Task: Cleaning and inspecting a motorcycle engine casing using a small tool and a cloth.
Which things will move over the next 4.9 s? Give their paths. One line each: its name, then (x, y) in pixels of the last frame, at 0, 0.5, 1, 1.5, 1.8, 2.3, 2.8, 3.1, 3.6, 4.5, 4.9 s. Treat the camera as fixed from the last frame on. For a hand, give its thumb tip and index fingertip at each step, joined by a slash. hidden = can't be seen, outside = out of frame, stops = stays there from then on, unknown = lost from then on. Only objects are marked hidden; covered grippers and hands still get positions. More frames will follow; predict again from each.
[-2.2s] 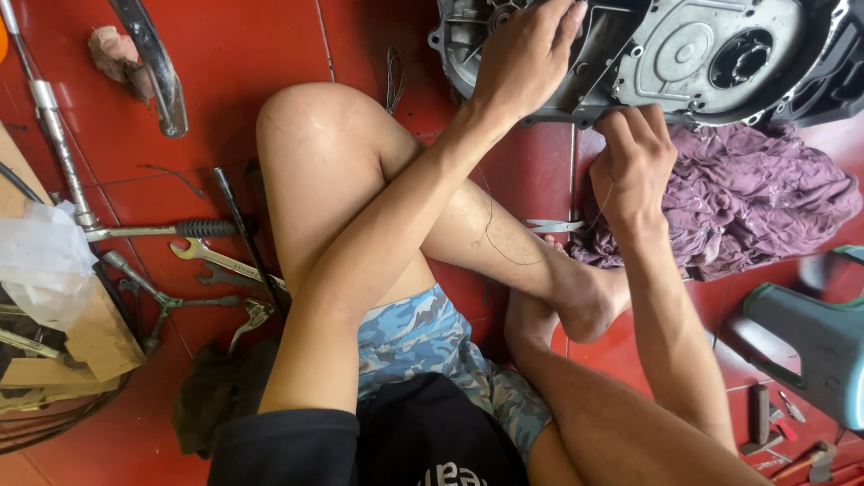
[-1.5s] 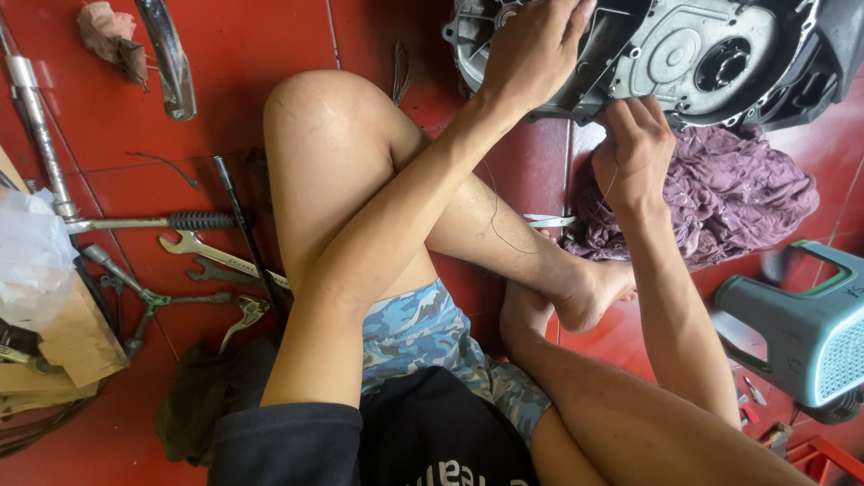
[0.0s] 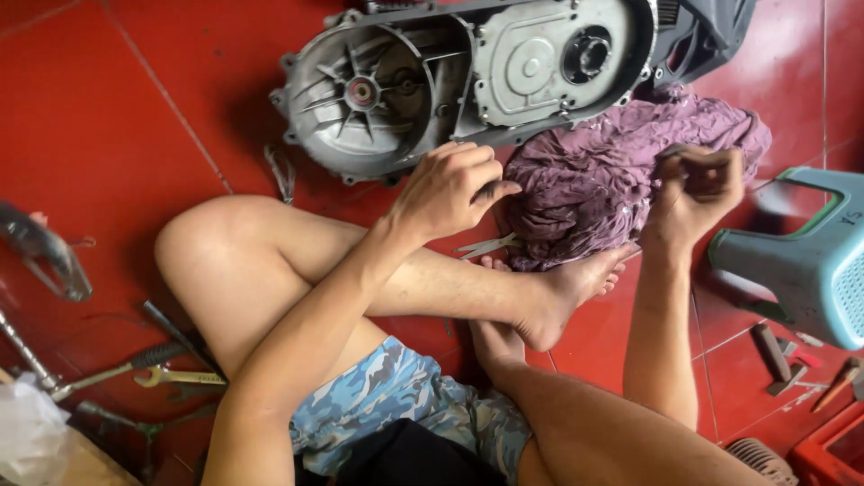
grey metal engine casing: (466, 78) (466, 78) (481, 93) (462, 83) (473, 75) (466, 78) (470, 70) (472, 68) (484, 64) (493, 70) (492, 70)
thin bent wire tool: (661, 165) (669, 114) (645, 139) (640, 164) (641, 146) (635, 126) (632, 126) (628, 120) (634, 133) (627, 126) (633, 118)
left hand: (520, 189)/(484, 189) (525, 235)/(532, 238) (500, 152)/(523, 103) (436, 150)/(502, 108) (518, 178)/(522, 133) (534, 148)/(544, 126) (540, 148)/(540, 124) (542, 146)/(541, 123) (552, 150)/(539, 127) (546, 143)/(532, 125) (545, 143)/(532, 127)
right hand: (675, 161)/(689, 171) (677, 106)/(690, 118) (648, 133)/(659, 147) (643, 158)/(649, 171) (649, 138)/(651, 155) (657, 118)/(643, 131) (655, 122)/(646, 134) (643, 107)/(635, 125) (648, 124)/(664, 141) (639, 113)/(655, 130) (648, 106)/(660, 123)

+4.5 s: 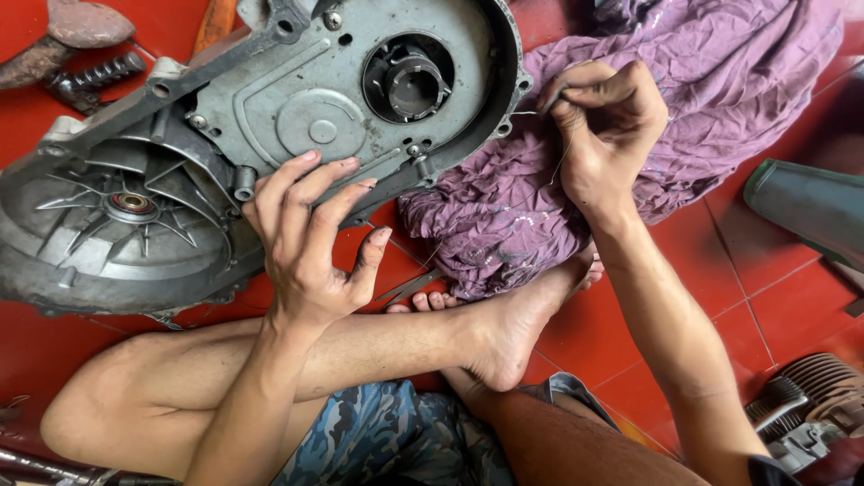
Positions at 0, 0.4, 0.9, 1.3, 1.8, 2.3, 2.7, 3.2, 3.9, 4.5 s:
thin bent wire tool: (540, 115) (545, 104) (537, 114) (547, 102) (538, 108) (544, 92) (543, 97) (543, 107) stops
right hand: (556, 91)/(591, 109) (562, 82)/(596, 98) (554, 89)/(587, 111) (569, 81)/(597, 102) (558, 84)/(586, 109) (567, 69)/(598, 94) (563, 73)/(594, 99) (564, 86)/(592, 109) stops

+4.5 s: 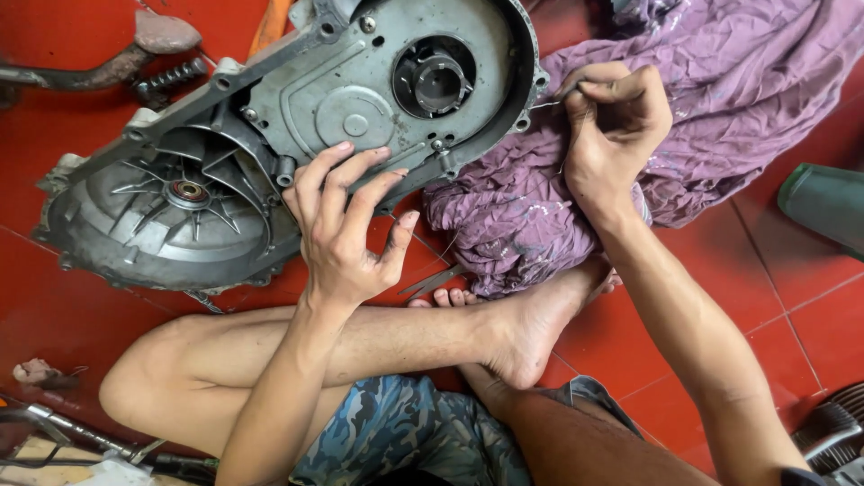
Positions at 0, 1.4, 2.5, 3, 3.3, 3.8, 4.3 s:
thin bent wire tool: (556, 104) (568, 90) (564, 93) (566, 88) (567, 86) (565, 91) (562, 95)
right hand: (573, 84)/(604, 105) (589, 77)/(615, 95) (584, 77)/(611, 90) (588, 72)/(614, 88) (589, 72)/(615, 86) (587, 71)/(609, 90) (583, 78)/(607, 95)

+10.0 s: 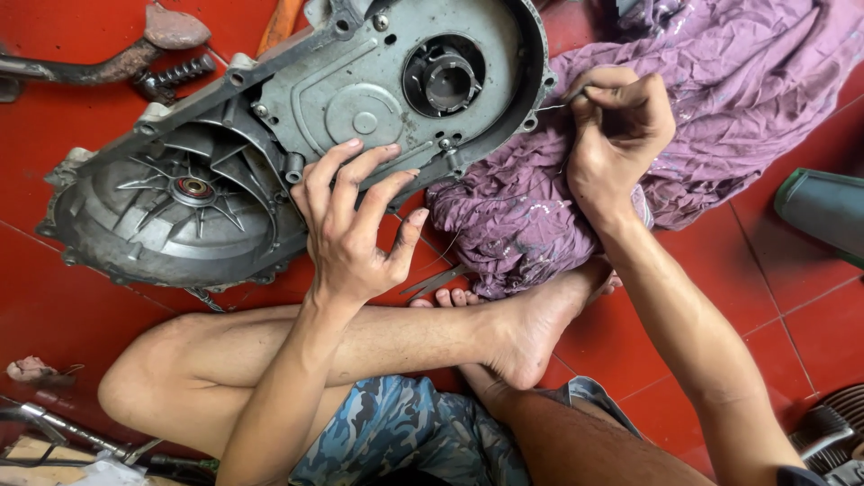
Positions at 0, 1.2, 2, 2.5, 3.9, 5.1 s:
right hand: (585, 89)/(608, 112) (594, 79)/(616, 104) (589, 80)/(606, 104) (587, 88)/(601, 111) (583, 85)/(603, 108) (592, 77)/(617, 97)

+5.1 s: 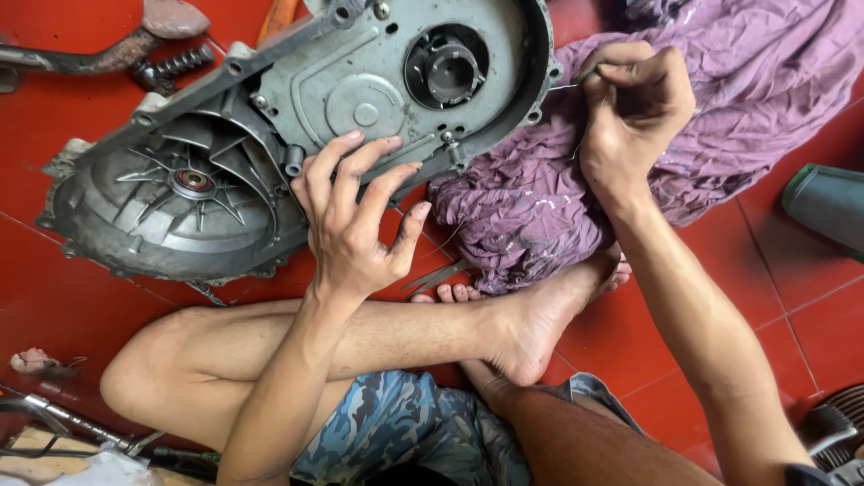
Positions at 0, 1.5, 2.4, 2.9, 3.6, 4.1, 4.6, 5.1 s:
grey metal engine casing: (297, 135) (297, 138) (297, 138) (280, 165) stops
thin bent wire tool: (574, 86) (571, 87) (567, 94) (545, 243) (462, 217) stops
purple cloth: (652, 132) (652, 132) (652, 132) (652, 132) (612, 157) (613, 157) (628, 152) (639, 181)
left hand: (422, 202)/(415, 171) (426, 207)/(413, 172) (427, 206)/(417, 168) (443, 283)/(441, 249) (468, 273)/(476, 243) (492, 273)/(492, 251) (490, 254)/(495, 248) (490, 253)/(497, 251)
right hand: (598, 67)/(624, 88) (603, 74)/(619, 91) (594, 80)/(604, 97) (558, 213)/(575, 226) (549, 173)/(566, 154) (662, 175)/(650, 135) (604, 223)/(609, 194) (524, 115)/(532, 120)

